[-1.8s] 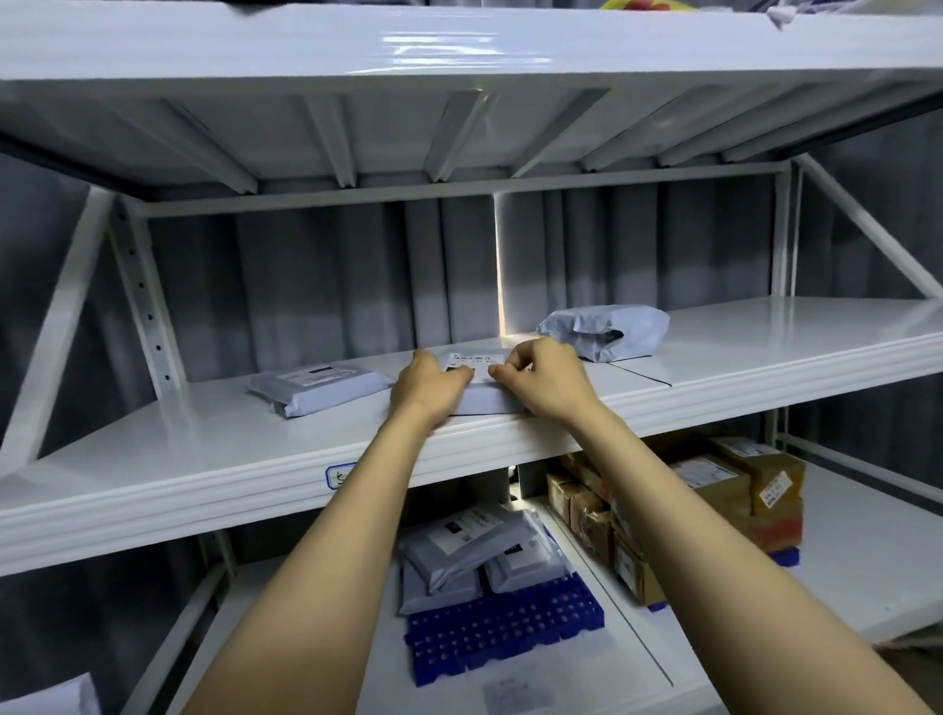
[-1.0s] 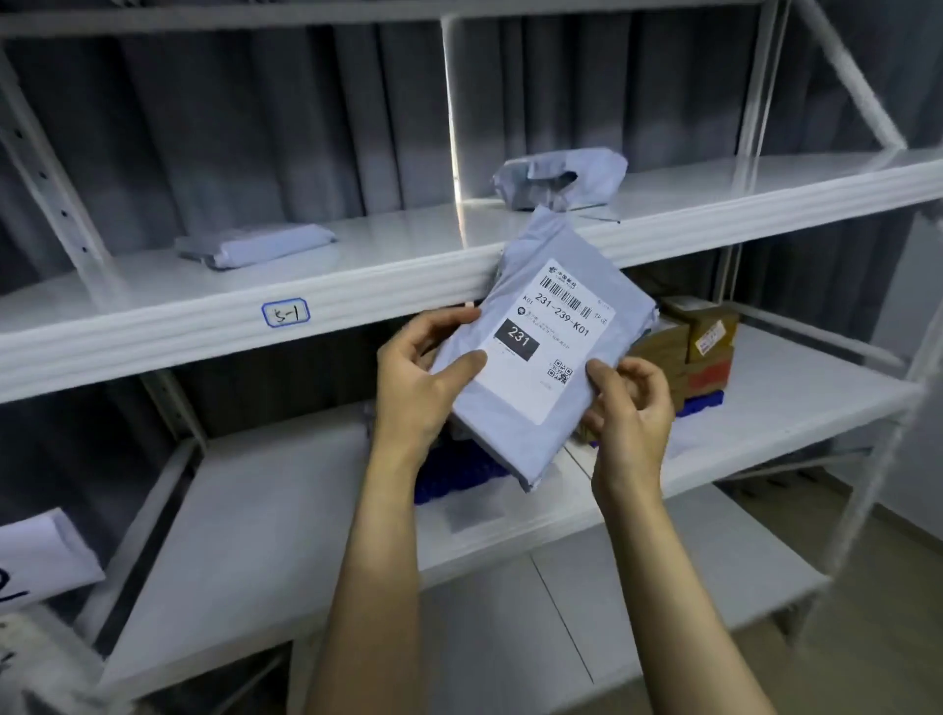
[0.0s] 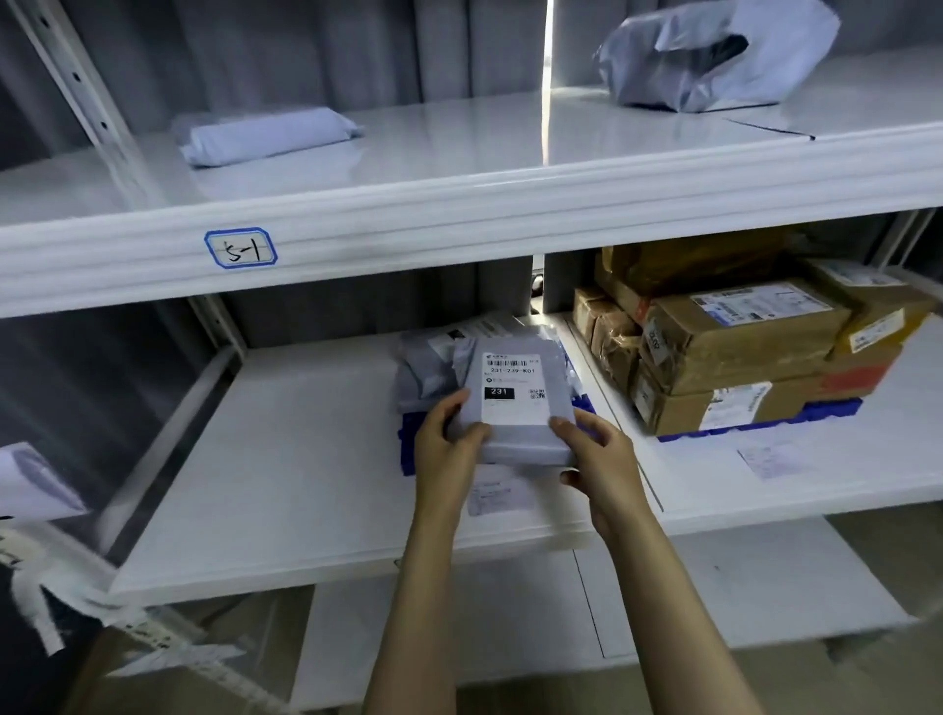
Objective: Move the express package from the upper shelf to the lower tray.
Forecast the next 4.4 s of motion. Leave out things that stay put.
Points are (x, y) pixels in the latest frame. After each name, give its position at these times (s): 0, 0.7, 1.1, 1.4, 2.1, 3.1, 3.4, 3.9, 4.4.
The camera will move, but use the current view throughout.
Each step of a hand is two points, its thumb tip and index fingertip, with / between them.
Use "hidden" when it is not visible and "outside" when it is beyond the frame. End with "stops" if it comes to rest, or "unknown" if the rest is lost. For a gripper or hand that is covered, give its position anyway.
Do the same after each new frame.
flat gray mailer with label: (513, 398) (513, 335) stops
bulky crumpled gray parcel: (718, 53) (718, 53) (718, 53) (718, 53) (718, 53) (690, 51) (676, 59) outside (512, 163)
left hand: (485, 425)/(471, 388) (518, 375)/(494, 341) (516, 371)/(490, 336) (507, 371)/(479, 336) (512, 344)/(511, 314) (593, 58)/(589, 2) (598, 61)/(590, 2) outside (458, 87)/(407, 58)
right hand: (553, 417)/(559, 405) (533, 357)/(553, 342) (539, 362)/(564, 341) (538, 366)/(570, 339) (592, 315)/(601, 307) (668, 39)/outside (660, 54)/outside (596, 73)/outside (470, 276)/(593, 123)

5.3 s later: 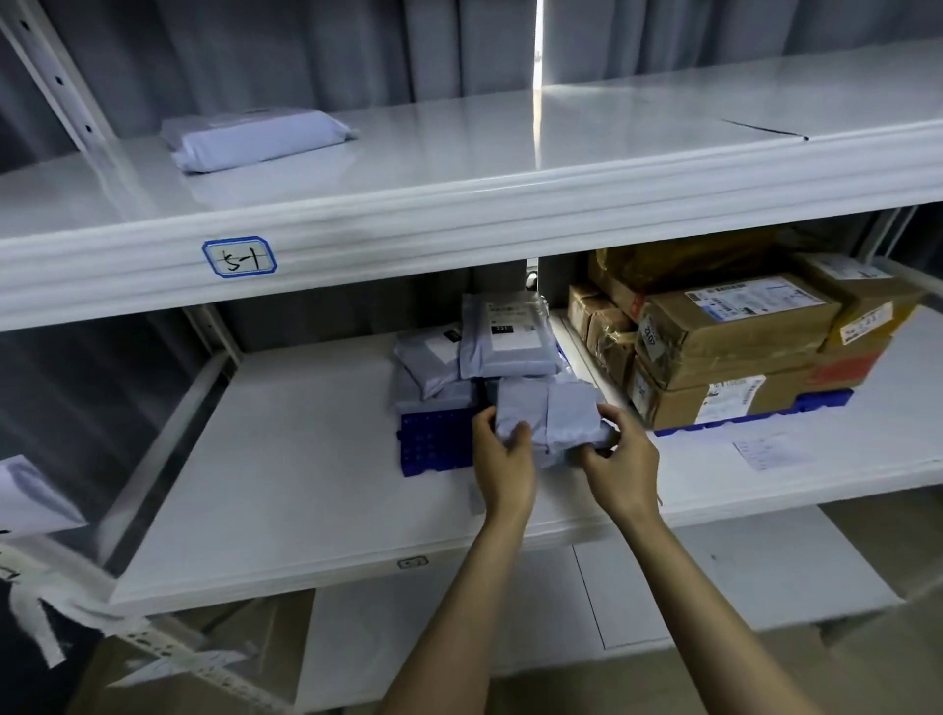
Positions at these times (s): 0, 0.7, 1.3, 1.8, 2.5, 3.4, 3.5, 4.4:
flat gray mailer with label: (256, 139) (256, 139) (256, 139) (256, 139) (256, 139) (270, 136) (270, 135) (285, 129)
left hand: (523, 420)/(503, 406) (537, 425)/(507, 400) (532, 429)/(497, 394) (549, 433)/(522, 397) (547, 410)/(525, 377) (222, 140)/(172, 68) (221, 143)/(171, 81) (120, 91)/(135, 126)
right hand: (574, 443)/(591, 403) (562, 431)/(592, 379) (582, 434)/(604, 397) (565, 436)/(595, 388) (603, 406)/(608, 377) (243, 111)/(241, 82) (243, 110)/(238, 84) (309, 72)/(342, 83)

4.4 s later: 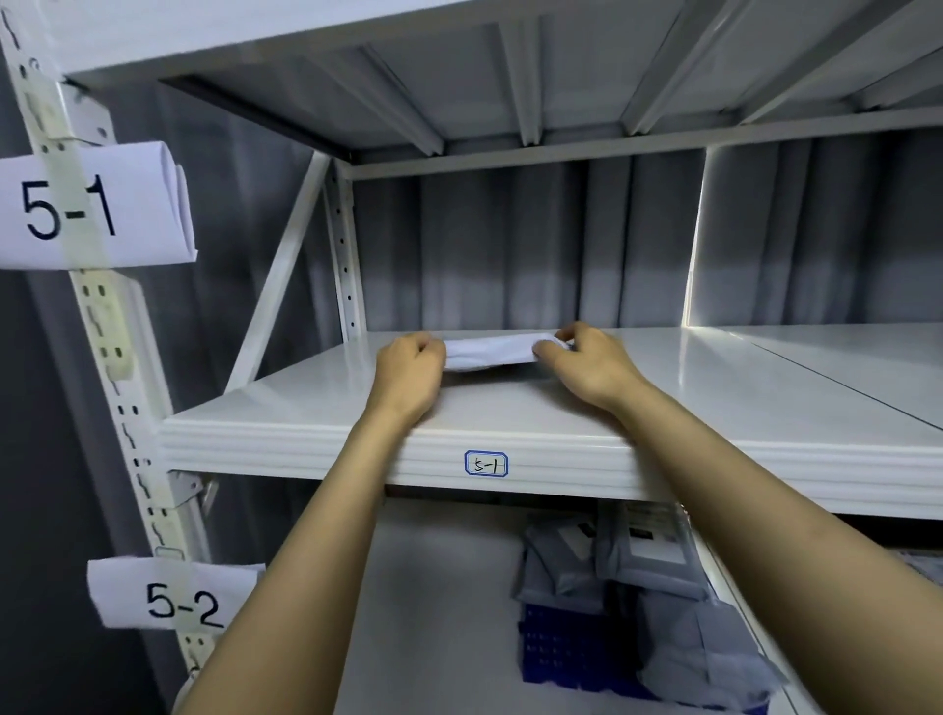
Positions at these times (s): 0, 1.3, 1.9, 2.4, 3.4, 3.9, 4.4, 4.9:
flat gray mailer with label: (491, 349) (537, 696) (542, 705) (565, 597) (620, 558) (646, 578) (685, 594) (677, 593)
left hand: (430, 346)/(434, 366) (475, 697)/(463, 706) (501, 692)/(493, 670) (549, 600)/(500, 575) (572, 568)/(575, 567) (616, 584)/(603, 576) (645, 606)/(639, 586) (558, 563)/(541, 561)
right hand: (540, 340)/(554, 341) outside outside/(630, 711) (646, 602)/(657, 587) (714, 546)/(703, 552) (708, 554)/(708, 550) (708, 559)/(724, 543) (688, 564)/(709, 537)

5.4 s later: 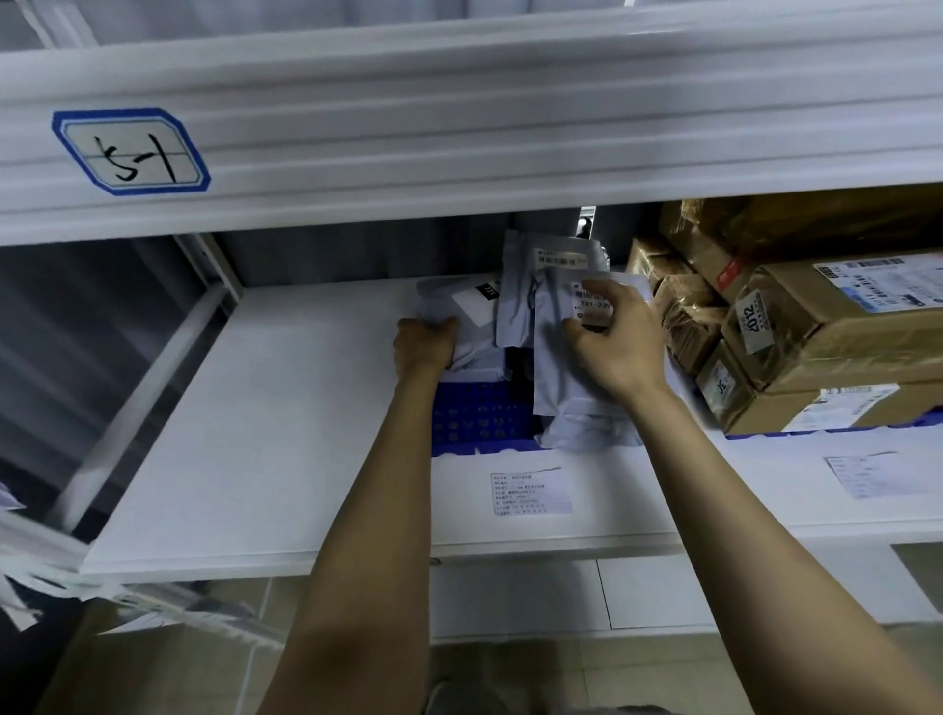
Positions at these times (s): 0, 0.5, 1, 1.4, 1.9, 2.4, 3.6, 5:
flat gray mailer with label: (533, 273) (533, 273) (533, 273) (533, 273) (524, 272) (462, 303) (448, 306) (448, 306)
flat gray mailer with label: (586, 342) (558, 344) (602, 342) (646, 333) (727, 293) (698, 301) (711, 254) (651, 281)
gray mailer with label: (463, 313) (458, 317) (443, 329) (442, 322) (437, 329) hidden hidden (528, 295)
left hand: (455, 314)/(434, 332) (457, 312)/(436, 333) (443, 344)/(390, 338) (510, 310)/(474, 300) (462, 290)/(488, 300) (384, 321)/(401, 307) (545, 257)/(501, 263) (503, 309)/(496, 263)
right hand: (564, 318)/(578, 284) (542, 322)/(562, 292) (550, 323)/(613, 294) (544, 350)/(613, 330) (594, 321)/(658, 293) (566, 315)/(631, 285) (588, 267)/(583, 297) (626, 313)/(621, 313)

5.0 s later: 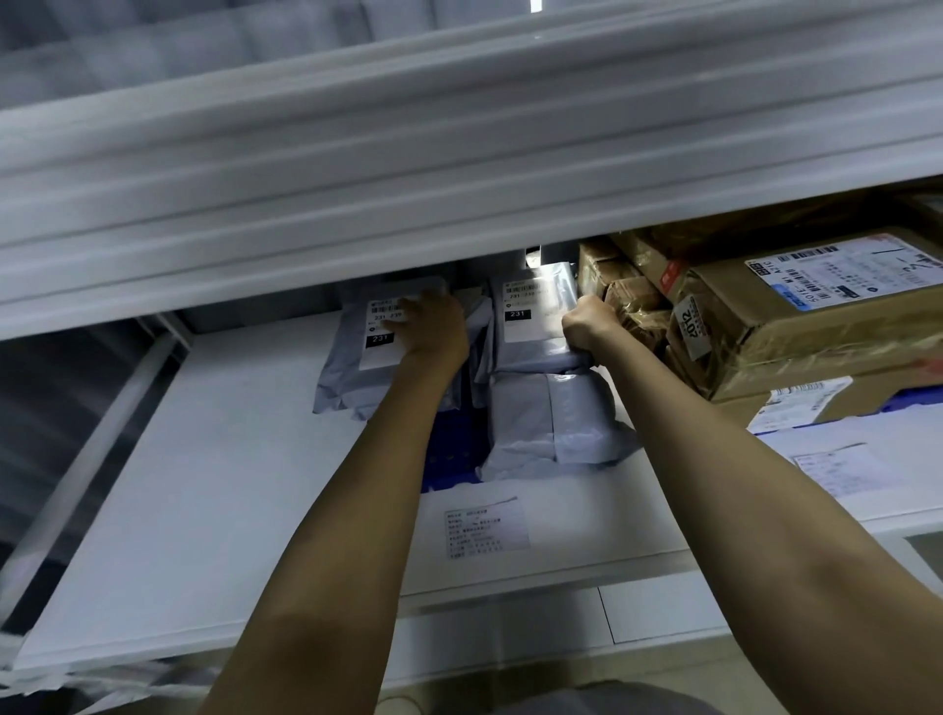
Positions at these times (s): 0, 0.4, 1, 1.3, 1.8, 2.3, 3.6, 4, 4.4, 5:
flat gray mailer with label: (380, 342) (380, 342) (411, 322) (396, 332) (397, 316) (524, 300) hidden hidden hidden hidden
flat gray mailer with label: (533, 317) (520, 325) (500, 343) (500, 343) (500, 343) (500, 343) hidden hidden hidden hidden
gray mailer with label: (471, 317) (463, 294) (476, 306) (465, 297) (423, 368) (423, 324) (478, 293) (519, 299) (506, 298) (514, 308)
flat gray mailer: (410, 406) (410, 406) (410, 406) (410, 406) (410, 406) (410, 406) (410, 406) (410, 406) (404, 358) (375, 360)
left hand: (446, 334)/(436, 287) (439, 300)/(429, 285) (437, 305)/(387, 290) (422, 347)/(363, 346) (403, 323)/(357, 304) (457, 349)/(381, 316) (512, 331)/(418, 291) (500, 325)/(455, 297) (394, 385)/(354, 394) (351, 395)/(362, 396)
right hand: (573, 324)/(569, 325) (547, 335)/(549, 335) (521, 289)/(519, 292) (452, 320)/(457, 339) (423, 317)/(436, 282) (558, 316)/(570, 294) (508, 275)/(511, 298) (556, 291)/(557, 307) (501, 304)/(498, 266) (394, 408)/(391, 359)

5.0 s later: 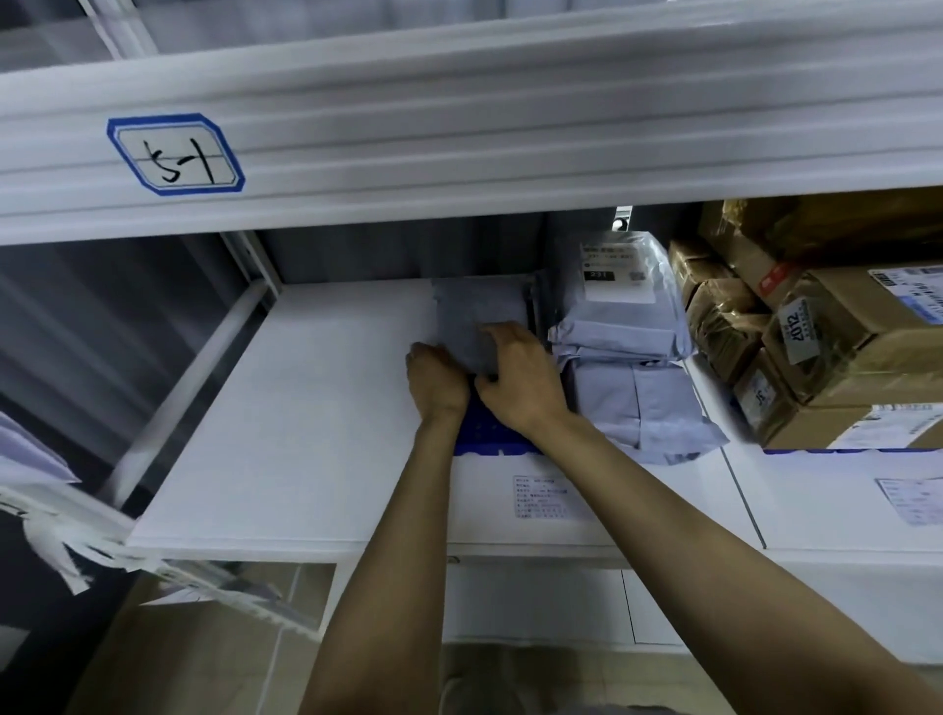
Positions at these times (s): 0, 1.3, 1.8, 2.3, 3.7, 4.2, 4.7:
gray mailer with label: (619, 288) (619, 288) (619, 288) (611, 279) (493, 309) (497, 306) (500, 302)
flat gray mailer: (479, 320) (456, 334) (492, 332) (502, 328) (512, 372) stops
left hand: (438, 354)/(448, 357) (432, 355)/(425, 346) (470, 357)/(465, 351) (483, 319)/(461, 302) (443, 333)/(451, 324) (490, 327)/(461, 322) (488, 319)/(456, 310)
right hand: (482, 370)/(485, 324) (473, 379)/(480, 389) (547, 298)/(562, 266) (562, 308)/(668, 267) (575, 321)/(589, 286) (583, 324)/(651, 301) (573, 325)/(647, 300)

